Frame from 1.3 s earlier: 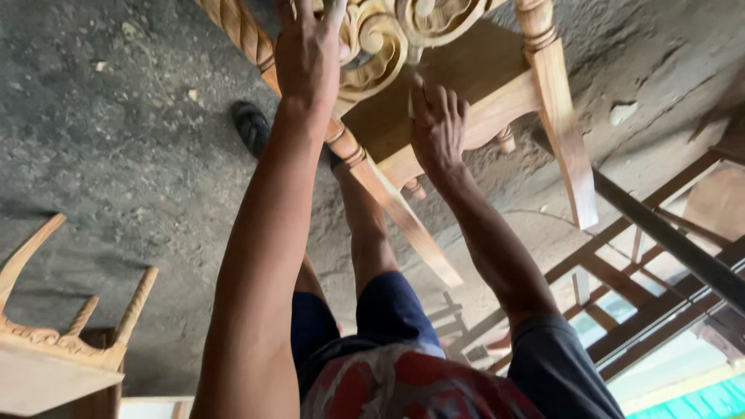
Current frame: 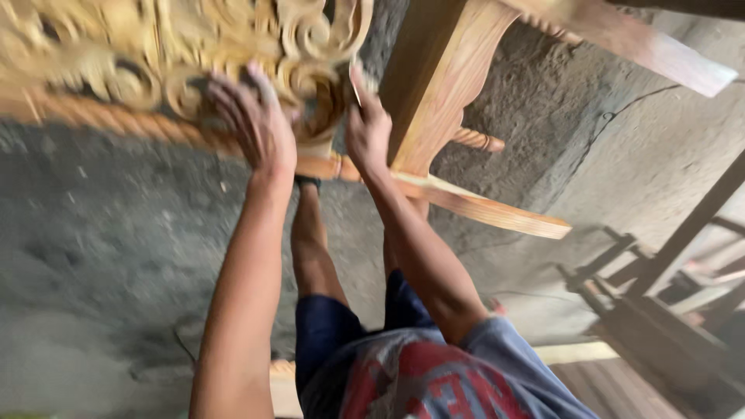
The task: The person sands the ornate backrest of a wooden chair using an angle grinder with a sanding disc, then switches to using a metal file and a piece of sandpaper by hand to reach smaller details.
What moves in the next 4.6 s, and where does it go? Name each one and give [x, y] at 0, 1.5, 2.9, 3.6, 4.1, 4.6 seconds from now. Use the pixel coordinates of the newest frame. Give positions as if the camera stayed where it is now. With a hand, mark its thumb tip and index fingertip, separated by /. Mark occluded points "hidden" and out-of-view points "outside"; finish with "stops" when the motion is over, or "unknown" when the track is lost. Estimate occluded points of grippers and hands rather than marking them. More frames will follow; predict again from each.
small folded piece of sandpaper: [355, 88] [375, 124] [346, 71] [356, 73] [354, 79] [340, 82]
left hand: [265, 91]/[247, 49] [338, 136]/[337, 121] [296, 82]/[244, 60] stops
right hand: [359, 92]/[360, 82] [378, 133]/[370, 131] [352, 59]/[329, 56] [350, 56]/[338, 54] [350, 67]/[331, 64] [347, 73]/[324, 67]

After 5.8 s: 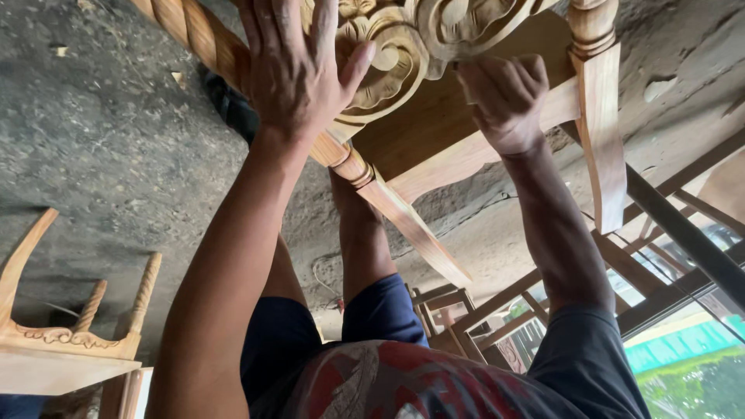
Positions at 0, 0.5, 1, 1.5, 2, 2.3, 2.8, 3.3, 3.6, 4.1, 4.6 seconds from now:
small folded piece of sandpaper: [464, 84] [449, 92] [444, 89] [460, 93] [468, 87] [451, 107] [443, 85] [438, 107] [445, 109] [453, 100] [446, 89]
left hand: [364, 52]/outside [361, 62]/outside [363, 58]/outside [359, 61]/outside [353, 63]/outside [359, 52]/outside [361, 49]/outside [359, 54]/outside [366, 55]/outside [356, 59]/outside [355, 51]/outside
right hand: [451, 68]/[454, 71] [439, 73]/[440, 68] [440, 74]/[439, 73] [459, 78]/[457, 75] [450, 87]/[458, 85] [440, 87]/[446, 93] [438, 72]/[442, 82] [437, 100]/[442, 111] [435, 85]/[445, 105] [440, 73]/[444, 91] [440, 67]/[444, 85]

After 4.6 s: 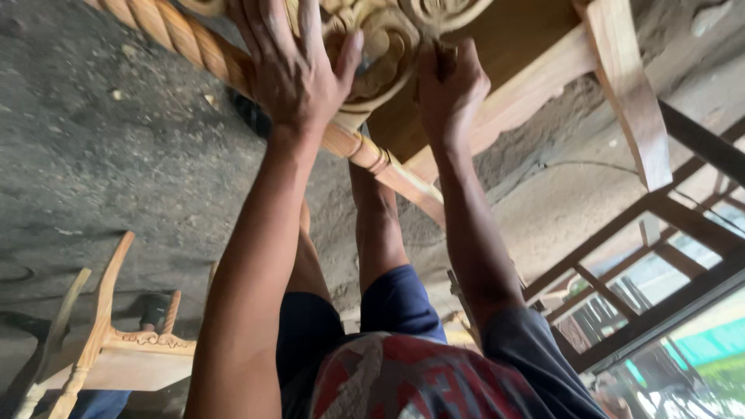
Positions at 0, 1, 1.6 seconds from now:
small folded piece of sandpaper: [442, 58] [430, 90] [429, 96]
right hand: [432, 37]/[440, 55] [427, 65]/[436, 81] [430, 108]/[437, 103]

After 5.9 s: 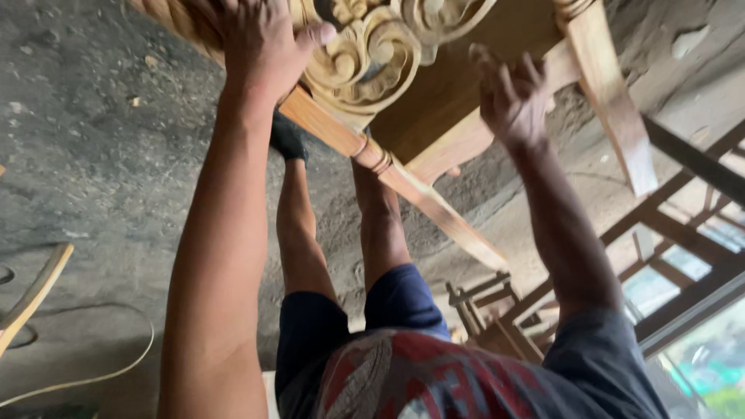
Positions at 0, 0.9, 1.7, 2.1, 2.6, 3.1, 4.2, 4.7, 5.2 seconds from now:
small folded piece of sandpaper: [480, 56] [439, 98] [470, 90] hidden hidden hidden hidden hidden hidden
long metal file: hidden hidden hidden hidden outside outside [419, 164] [416, 108] [428, 101]
left hand: [339, 37]/outside [318, 40]/outside [398, 84]/[402, 48] outside unknown
right hand: [485, 77]/[473, 67] [432, 116]/[432, 104] [474, 100]/[475, 78] outside unknown

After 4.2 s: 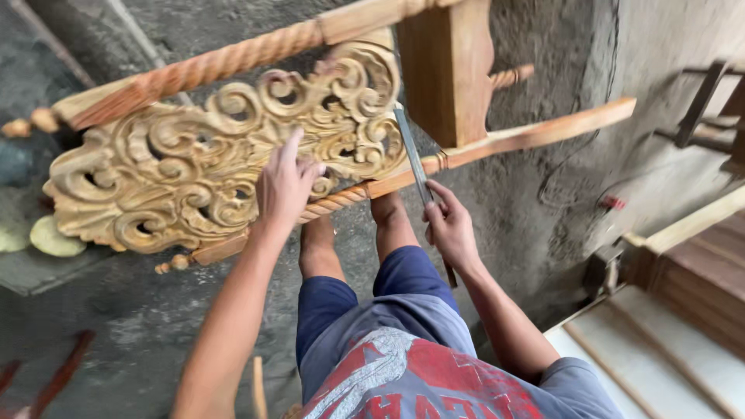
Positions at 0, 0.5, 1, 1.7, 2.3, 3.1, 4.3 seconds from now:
long metal file: [421, 180] [408, 137] [407, 131] [410, 118] [387, 125] [419, 123] [401, 121]
left hand: [324, 169]/[298, 128] [333, 95]/[367, 48] [330, 89]/[365, 44] [338, 92]/[366, 50] [339, 89]/[368, 48] [335, 88]/[365, 48] [329, 94]/[364, 52]
right hand: [426, 205]/[426, 181] [412, 145]/[402, 137] [406, 126]/[401, 128] [411, 138]/[411, 125] [367, 165]/[380, 144] [421, 122]/[413, 113] [403, 130]/[395, 113]

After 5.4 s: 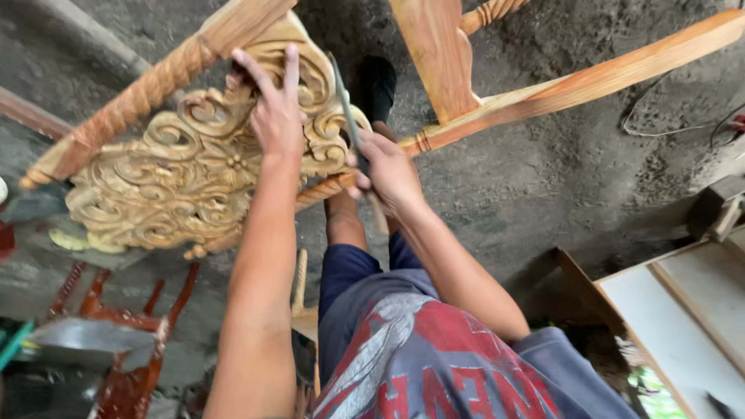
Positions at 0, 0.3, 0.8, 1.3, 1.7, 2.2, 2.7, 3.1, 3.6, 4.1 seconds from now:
long metal file: [353, 130] [351, 108] [339, 83] [358, 123] [349, 129] [335, 80] [344, 100] [332, 66] [344, 125] [348, 104]
left hand: [277, 94]/[287, 33] [273, 91]/[294, 34] [284, 95]/[299, 43] [294, 95]/[303, 45] [274, 96]/[297, 39] [272, 99]/[293, 39] [283, 105]/[293, 44] [275, 97]/[292, 41] [283, 98]/[289, 34] [274, 100]/[254, 40]
right hand: [363, 117]/[346, 127] [347, 90]/[337, 98] [349, 107]/[361, 112] [366, 144]/[366, 132] [348, 115]/[336, 112] [339, 122]/[341, 99] [335, 127]/[342, 100] [338, 100]/[342, 73] [363, 154]/[360, 128] [361, 135]/[355, 111]

